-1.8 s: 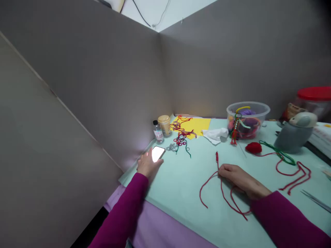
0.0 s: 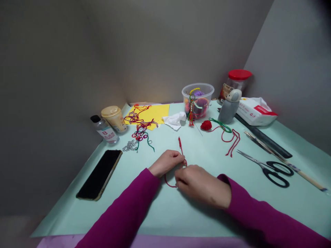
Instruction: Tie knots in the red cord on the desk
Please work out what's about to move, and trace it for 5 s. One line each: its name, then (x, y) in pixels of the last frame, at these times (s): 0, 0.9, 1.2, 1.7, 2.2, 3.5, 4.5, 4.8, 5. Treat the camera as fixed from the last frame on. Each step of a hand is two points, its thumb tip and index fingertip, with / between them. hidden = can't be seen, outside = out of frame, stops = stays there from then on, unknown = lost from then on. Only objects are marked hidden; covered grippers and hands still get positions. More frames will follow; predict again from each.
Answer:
left hand: (186, 160)/(185, 166) (184, 159)/(182, 163) (183, 161)/(182, 166) (181, 159)/(180, 166) (199, 186)/(199, 194) (182, 159)/(181, 163) (185, 160)/(182, 167) stops
right hand: (183, 181)/(183, 188) (185, 160)/(185, 160) (186, 159)/(188, 162) (186, 159)/(188, 162) (185, 161)/(187, 163) (185, 161)/(187, 162) (181, 186)/(182, 193) (174, 195)/(182, 207) (186, 154)/(183, 151)

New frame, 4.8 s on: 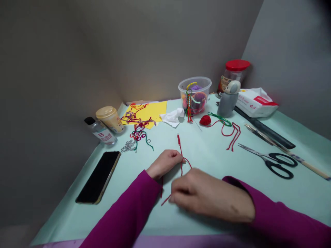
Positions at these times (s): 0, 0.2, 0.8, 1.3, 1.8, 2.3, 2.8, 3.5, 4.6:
left hand: (185, 159)/(182, 164) (184, 158)/(183, 163) (184, 158)/(184, 163) (182, 159)/(181, 164) (184, 164)/(184, 170) (192, 166)/(191, 177) (182, 152)/(183, 156) (183, 155)/(179, 162) (185, 160)/(183, 164)
right hand: (174, 195)/(182, 207) (185, 151)/(181, 149) (186, 159)/(186, 159) (186, 158)/(188, 161) (186, 158)/(189, 160) (185, 160)/(187, 161) (184, 159)/(186, 160) (185, 160)/(188, 160) (183, 157)/(184, 162)

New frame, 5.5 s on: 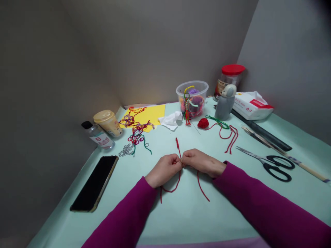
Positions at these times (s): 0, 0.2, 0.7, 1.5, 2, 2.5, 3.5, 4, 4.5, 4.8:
left hand: (181, 165)/(179, 168) (177, 162)/(176, 169) (198, 204)/(199, 212) (179, 158)/(178, 164) (182, 161)/(178, 168) (182, 163)/(181, 170) (183, 164)/(179, 168) (180, 166)/(179, 170) (193, 196)/(194, 205) (180, 162)/(181, 169)
right hand: (184, 163)/(186, 166) (184, 162)/(185, 166) (184, 165)/(185, 166) (183, 165)/(185, 165) (184, 166)/(186, 165) (181, 187)/(185, 194) (184, 167)/(184, 166) stops

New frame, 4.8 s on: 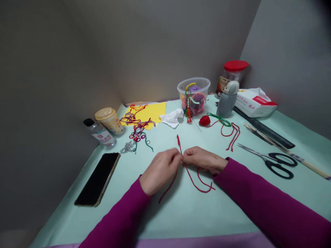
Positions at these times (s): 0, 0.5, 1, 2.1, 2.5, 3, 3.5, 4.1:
left hand: (182, 158)/(182, 166) (180, 155)/(180, 162) (181, 160)/(179, 166) (185, 166)/(181, 168) (185, 162)/(181, 165) (181, 164)/(178, 167) (192, 183)/(191, 191) (178, 152)/(179, 159)
right hand: (185, 163)/(187, 163) (185, 162)/(186, 163) (186, 165)/(188, 165) (181, 161)/(180, 164) (182, 163)/(183, 162) (184, 161)/(187, 166) stops

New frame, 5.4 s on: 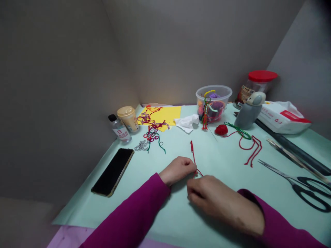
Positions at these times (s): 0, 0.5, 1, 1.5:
left hand: (197, 168)/(193, 174) (199, 168)/(194, 170) (196, 172)/(195, 176) (152, 180)/(150, 168)
right hand: (194, 196)/(199, 203) (198, 166)/(199, 167) (196, 170)/(203, 174) (195, 175)/(202, 179)

